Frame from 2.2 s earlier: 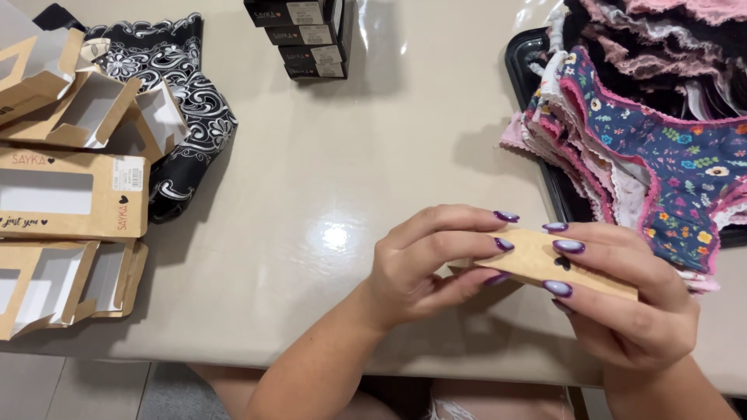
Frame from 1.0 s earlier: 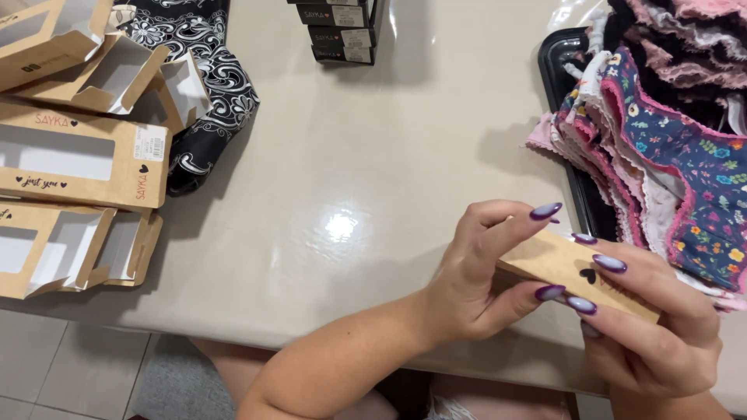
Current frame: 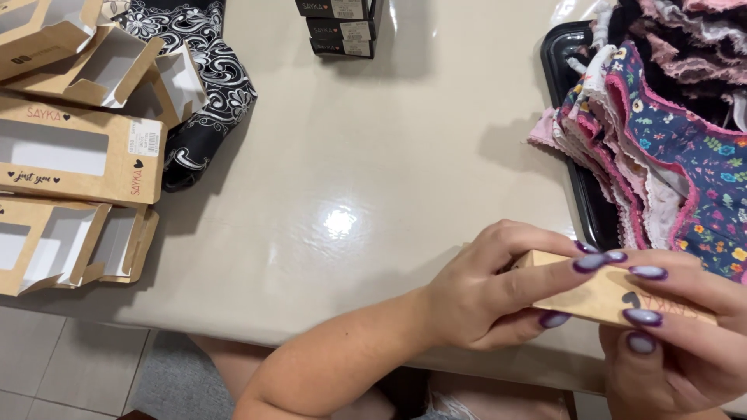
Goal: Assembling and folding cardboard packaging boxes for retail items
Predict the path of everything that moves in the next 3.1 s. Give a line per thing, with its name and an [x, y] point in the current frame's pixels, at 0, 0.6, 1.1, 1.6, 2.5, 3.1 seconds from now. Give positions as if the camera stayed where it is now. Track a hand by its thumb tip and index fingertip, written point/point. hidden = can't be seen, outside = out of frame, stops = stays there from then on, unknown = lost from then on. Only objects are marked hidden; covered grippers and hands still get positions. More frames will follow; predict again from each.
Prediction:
kraft cardboard window box: [607, 294] [594, 315] [573, 308] [573, 277] [513, 262] [555, 250]
left hand: [549, 317]/[581, 272] [549, 335]/[580, 289] [542, 322]/[571, 270] [543, 310]/[569, 299] [464, 166]/[480, 150] [478, 161]/[499, 178]
right hand: [642, 340]/[643, 319] [621, 355]/[626, 347] [597, 353]/[599, 335] [592, 325]/[599, 312] [555, 259]/[564, 181] [594, 226]/[539, 189]

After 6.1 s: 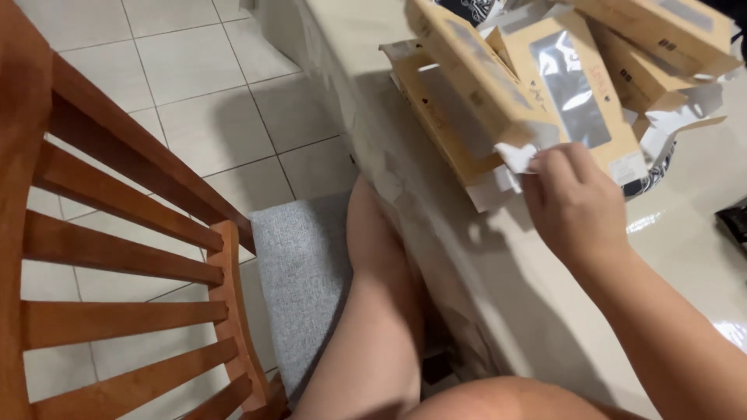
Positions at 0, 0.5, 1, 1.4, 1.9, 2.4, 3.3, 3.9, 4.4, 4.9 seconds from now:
kraft cardboard window box: [479, 82] [732, 131] outside outside outside outside outside outside outside outside
right hand: [542, 166]/[538, 175] outside outside outside outside outside outside outside outside outside

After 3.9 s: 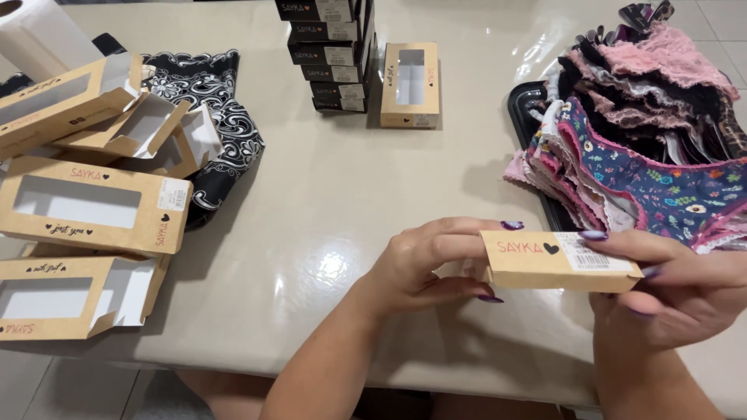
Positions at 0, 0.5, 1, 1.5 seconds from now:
kraft cardboard window box: [554, 262] [537, 246] [533, 245] [527, 252]
left hand: [487, 288]/[489, 247] [476, 278]/[459, 237] [484, 259]/[500, 256] [501, 291]/[512, 260]
right hand: [622, 297]/[658, 277] [594, 268]/[586, 254] [601, 264]/[583, 246] [588, 253]/[558, 239]

